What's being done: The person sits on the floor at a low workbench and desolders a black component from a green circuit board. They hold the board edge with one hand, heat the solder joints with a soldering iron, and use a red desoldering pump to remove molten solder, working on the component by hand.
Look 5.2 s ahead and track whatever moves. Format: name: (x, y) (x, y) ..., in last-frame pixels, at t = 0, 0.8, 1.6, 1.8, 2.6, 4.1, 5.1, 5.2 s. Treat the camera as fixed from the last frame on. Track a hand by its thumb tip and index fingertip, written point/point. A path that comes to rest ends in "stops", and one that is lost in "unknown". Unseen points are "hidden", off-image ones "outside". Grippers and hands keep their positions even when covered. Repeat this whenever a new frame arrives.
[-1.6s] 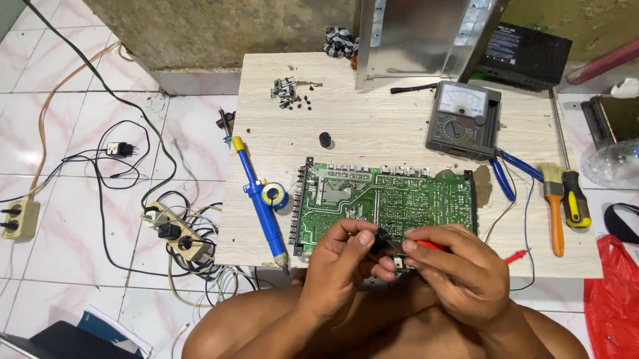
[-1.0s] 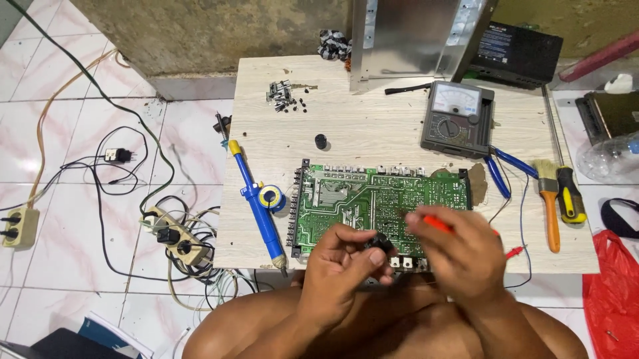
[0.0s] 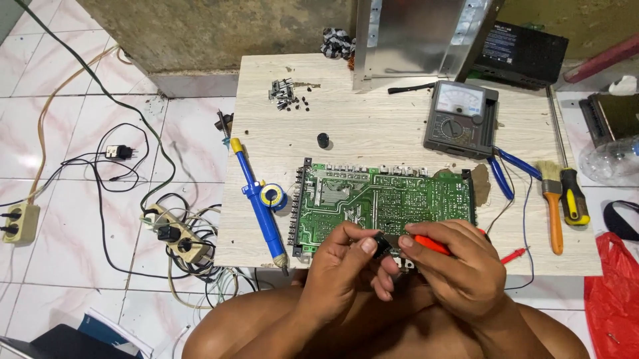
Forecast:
left hand: (368, 243)/(376, 237) (371, 251)/(375, 233) (372, 249)/(373, 232) (375, 252)/(373, 230) (375, 256)/(367, 233) (381, 262)/(363, 240) (378, 259)/(358, 244) (378, 258)/(358, 243)
right hand: (410, 258)/(403, 244) (410, 263)/(406, 250) (423, 253)/(417, 238) (411, 261)/(407, 245) (422, 250)/(419, 239) (407, 259)/(403, 245) (403, 257)/(400, 243) (404, 257)/(399, 241)

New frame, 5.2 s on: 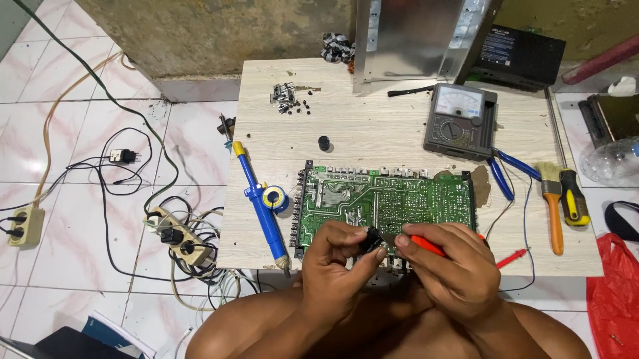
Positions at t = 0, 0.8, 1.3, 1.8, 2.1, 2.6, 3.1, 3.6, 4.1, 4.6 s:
small black electronic component: (370, 240) (373, 247) (370, 238) (366, 241) (372, 245) (372, 244) (370, 237) (353, 233) (370, 239) (369, 239)
red-handled utility knife: (432, 247) (429, 251) (430, 248) (470, 210) (431, 250) (433, 251) (433, 246) (472, 204) (424, 246) (433, 248)
left hand: (377, 258)/(358, 244) (378, 261)/(362, 258) (378, 252)/(359, 249) (372, 256)/(353, 249) (377, 260)/(358, 253) (377, 260)/(359, 252) (376, 253)/(359, 241) (360, 250)/(342, 234) (377, 261)/(357, 241) (373, 256)/(357, 238)
right hand: (403, 258)/(398, 241) (403, 267)/(401, 253) (407, 254)/(399, 238) (447, 215)/(451, 204) (409, 270)/(406, 255) (407, 262)/(401, 247) (408, 254)/(400, 237) (453, 210)/(458, 201) (402, 263)/(400, 247) (406, 255)/(402, 242)

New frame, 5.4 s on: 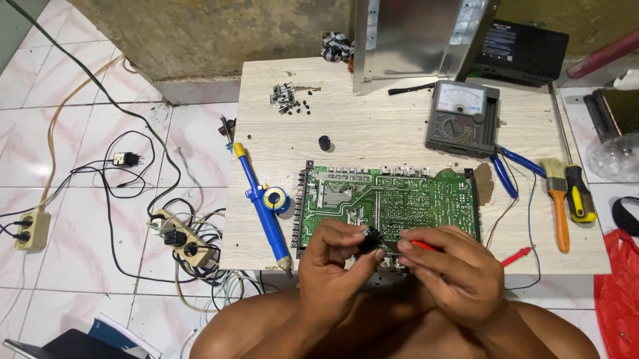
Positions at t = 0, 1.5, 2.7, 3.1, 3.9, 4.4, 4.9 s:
left hand: (375, 259)/(356, 244) (377, 261)/(355, 252) (377, 260)/(357, 244) (377, 259)/(358, 247) (373, 255)/(351, 244) (379, 257)/(358, 252) (380, 254)/(364, 256)
right hand: (405, 264)/(402, 249) (403, 262)/(399, 244) (407, 260)/(403, 245) (409, 259)/(404, 242) (415, 252)/(415, 236) (413, 254)/(406, 238) (411, 255)/(405, 239)

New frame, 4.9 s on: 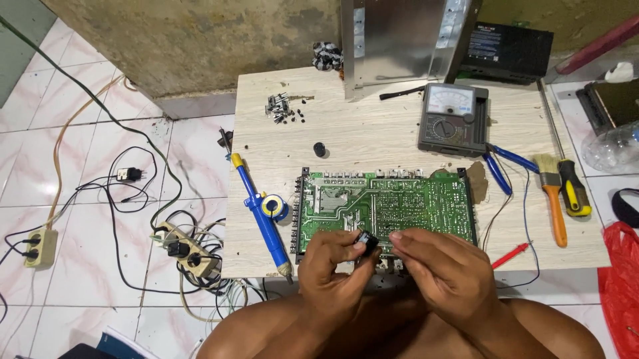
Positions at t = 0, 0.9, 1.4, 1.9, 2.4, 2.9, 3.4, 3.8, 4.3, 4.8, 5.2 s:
left hand: (374, 256)/(357, 258) (366, 257)/(344, 245) (371, 262)/(351, 246) (373, 264)/(353, 250) (373, 257)/(358, 243) (367, 251)/(358, 241) (365, 248)/(359, 240) (366, 249)/(362, 242) (361, 248)/(358, 252) (360, 242)/(360, 242) (358, 249)/(357, 256)
right hand: (405, 256)/(397, 240) (425, 240)/(426, 225) (401, 261)/(397, 242) (424, 223)/(424, 212) (407, 257)/(401, 240) (401, 253)/(399, 236) (417, 244)/(420, 228) (402, 258)/(397, 241) (429, 210)/(429, 198) (403, 254)/(403, 239) (421, 217)/(420, 213)

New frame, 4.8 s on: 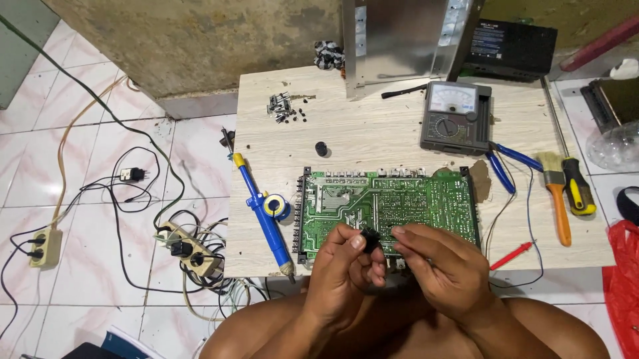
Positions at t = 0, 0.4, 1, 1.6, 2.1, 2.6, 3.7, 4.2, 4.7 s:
small black electronic component: (369, 239) (366, 248) (371, 239) (368, 240) (371, 246) (361, 238) (374, 244) (379, 250) (379, 249)
red-handled utility knife: hidden hidden hidden hidden hidden (443, 268) (427, 261) stops
left hand: (358, 238)/(358, 238) (356, 245)/(355, 252) (375, 255)/(368, 227) (373, 258)/(358, 235) (379, 263)/(362, 242) (367, 255)/(356, 232) (376, 262)/(365, 237) (385, 270)/(368, 247) (383, 268)/(366, 249)
right hand: (401, 249)/(401, 235) (419, 213)/(418, 208) (401, 254)/(400, 233) (413, 244)/(414, 225) (423, 220)/(425, 199) (446, 232)/(444, 217) (401, 257)/(398, 240) (399, 259)/(402, 249) (398, 261)/(394, 249)

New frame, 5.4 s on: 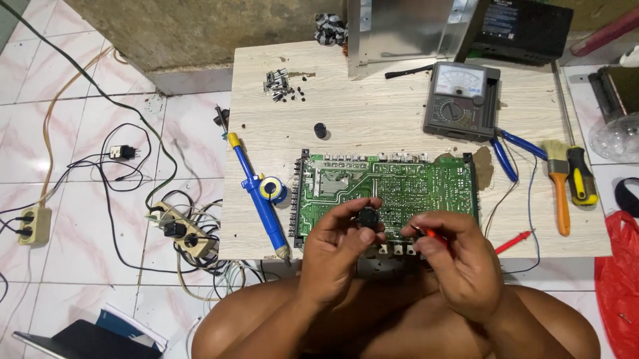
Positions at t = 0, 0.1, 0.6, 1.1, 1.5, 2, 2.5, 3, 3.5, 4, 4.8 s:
red-handled utility knife: (437, 238) (429, 246) (419, 247) (420, 245) (419, 248) (419, 247) (421, 247) (421, 248) (420, 246) (421, 249) (428, 244)
left hand: (370, 235)/(368, 202) (373, 236)/(367, 203) (376, 241)/(368, 212) (376, 240)/(365, 214) (370, 236)/(357, 208) (372, 239)/(355, 216) (377, 242)/(362, 220) (373, 236)/(358, 210) (379, 244)/(366, 216) (378, 243)/(365, 215) (374, 235)/(373, 205)
right hand: (424, 244)/(421, 221) (408, 251)/(406, 232) (402, 249)/(398, 232) (401, 246)/(399, 228) (398, 250)/(396, 230) (398, 249)/(396, 228) (399, 247)/(397, 226) (400, 250)/(398, 228) (400, 247)/(399, 226) (400, 248)/(397, 230) (412, 245)/(397, 213)

